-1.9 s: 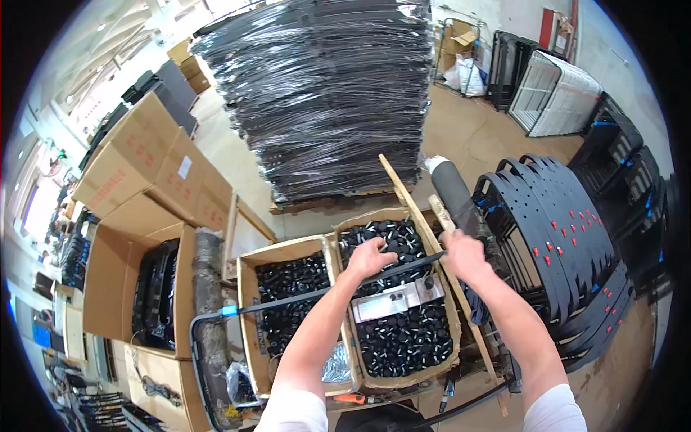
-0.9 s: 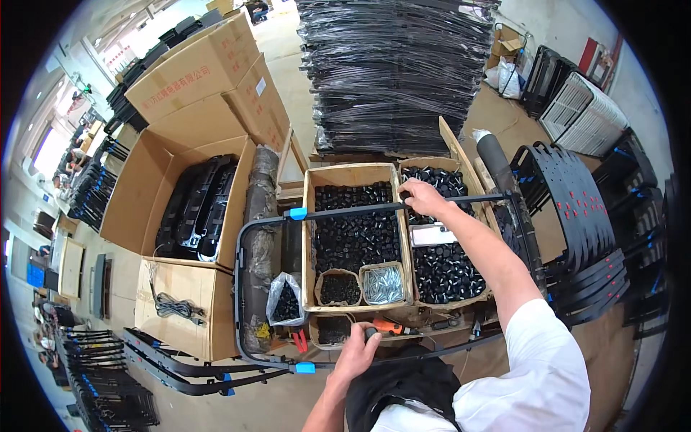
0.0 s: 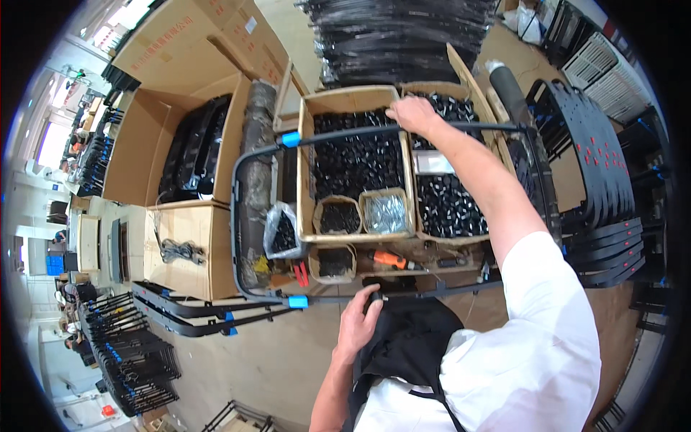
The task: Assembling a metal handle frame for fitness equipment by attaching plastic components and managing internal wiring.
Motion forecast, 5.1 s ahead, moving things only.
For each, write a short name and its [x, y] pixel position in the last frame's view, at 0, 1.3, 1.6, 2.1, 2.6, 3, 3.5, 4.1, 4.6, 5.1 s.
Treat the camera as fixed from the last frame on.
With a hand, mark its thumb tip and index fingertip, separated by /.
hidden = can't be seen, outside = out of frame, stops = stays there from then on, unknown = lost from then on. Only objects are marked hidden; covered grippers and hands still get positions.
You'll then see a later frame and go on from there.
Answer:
left hand: [380, 304]/[375, 287] [421, 302]/[423, 286] [421, 299]/[426, 288] [426, 292]/[428, 285] [424, 296]/[424, 276] [428, 294]/[433, 276] [425, 294]/[425, 278] [430, 300]/[426, 281] stops
right hand: [388, 114]/[399, 114] [396, 118]/[398, 113] [386, 113]/[396, 112] [389, 111]/[398, 110] [401, 115]/[408, 110] [393, 112]/[401, 106] [392, 114]/[403, 107] [394, 114]/[408, 109] [422, 120]/[423, 115] [418, 111]/[417, 108]

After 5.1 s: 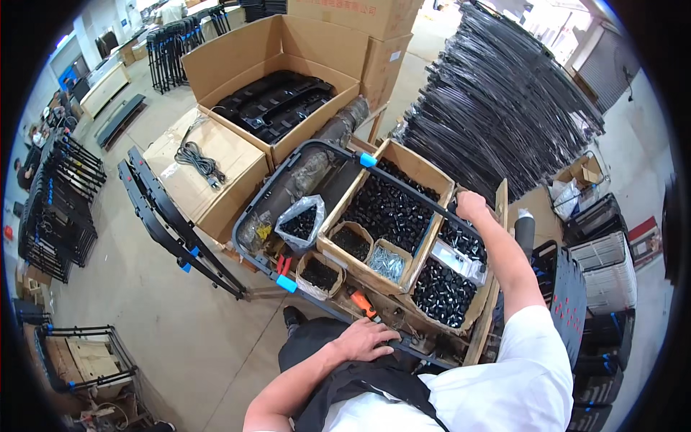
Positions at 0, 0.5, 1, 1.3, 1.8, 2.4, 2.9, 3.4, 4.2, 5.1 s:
black power cord: [198, 163] [198, 163] [198, 163] [198, 163] [198, 163] [198, 163] [198, 163] [198, 163] [208, 161] [201, 114]
left hand: [390, 352]/[397, 336] [391, 351]/[398, 337] [391, 351]/[397, 336] [391, 350]/[398, 335] [391, 351]/[398, 336] [389, 349]/[397, 334] [399, 347]/[394, 337] [363, 298]/[374, 276] [212, 166]/[207, 172] [225, 134]/[224, 134]
right hand: [461, 211]/[461, 209] [461, 210]/[461, 209] [460, 210]/[460, 209] [458, 206]/[458, 205] [459, 209]/[458, 208] [444, 210]/[447, 204] [441, 207]/[450, 200] [408, 288]/[409, 277] [398, 343]/[413, 345] [402, 342]/[417, 338]

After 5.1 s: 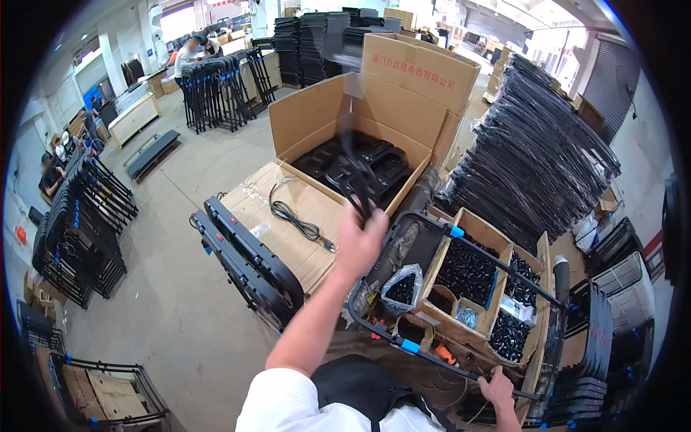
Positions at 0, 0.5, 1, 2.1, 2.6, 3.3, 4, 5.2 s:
black power cord: [361, 194] [435, 335] stops
left hand: [376, 216]/[369, 213] [429, 353]/[417, 347] [429, 352]/[417, 345] [425, 342]/[412, 338] [428, 343]/[416, 340] stops

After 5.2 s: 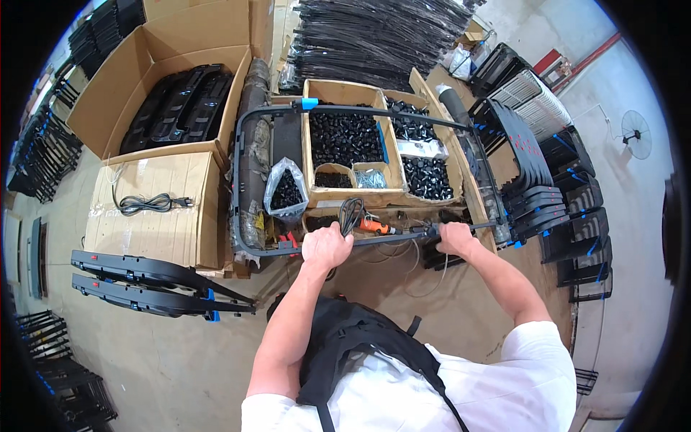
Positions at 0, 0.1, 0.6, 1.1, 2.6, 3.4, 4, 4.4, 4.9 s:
right hand: [439, 245]/[444, 234] [431, 238]/[441, 231] [435, 246]/[442, 238] [427, 229]/[439, 226] [424, 233]/[434, 225] [427, 244]/[438, 237] [439, 241]/[441, 239] [441, 236]/[440, 234] [434, 234]/[433, 229]

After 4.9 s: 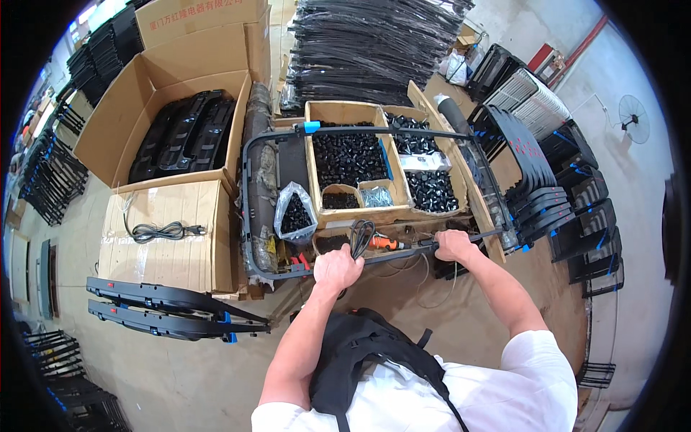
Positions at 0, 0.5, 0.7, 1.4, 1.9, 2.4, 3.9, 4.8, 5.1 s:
black power cord: [361, 238] [360, 239] [361, 239] [360, 239] [359, 240] [358, 240] [340, 238] [389, 267] [393, 276]
left hand: [359, 259]/[345, 258] [359, 259]/[345, 258] [359, 259]/[345, 258] [357, 259]/[342, 258] [357, 259]/[343, 258] [358, 260]/[343, 259] [351, 254]/[341, 253] [401, 286]/[398, 299] [405, 304]/[400, 319]
right hand: [441, 246]/[440, 242] [429, 244]/[439, 237] [429, 250]/[443, 242] [446, 257]/[446, 250] [428, 247]/[437, 244] [432, 260]/[445, 250] [413, 245]/[422, 250] [408, 188]/[402, 194] [410, 179]/[405, 185]

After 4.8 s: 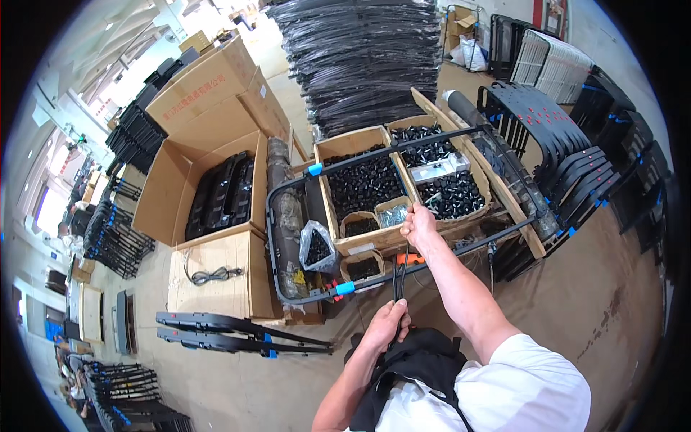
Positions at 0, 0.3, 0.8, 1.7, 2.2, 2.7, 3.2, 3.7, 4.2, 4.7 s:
black power cord: [399, 283] [403, 292] [383, 247] [353, 332] [340, 327] [342, 321] [331, 330] [334, 325] stops
left hand: [405, 301]/[405, 314] [407, 319]/[404, 333] [344, 348]/[328, 335] [335, 321]/[337, 311] [323, 317]/[330, 317] [327, 309]/[336, 307] [323, 309]/[332, 314] [320, 307]/[328, 308] stops
right hand: [416, 201]/[410, 209] [418, 192]/[413, 199] [379, 254]/[376, 269] [361, 341]/[365, 349] [343, 332]/[350, 339] [343, 327]/[347, 335] [335, 333]/[336, 341] stops

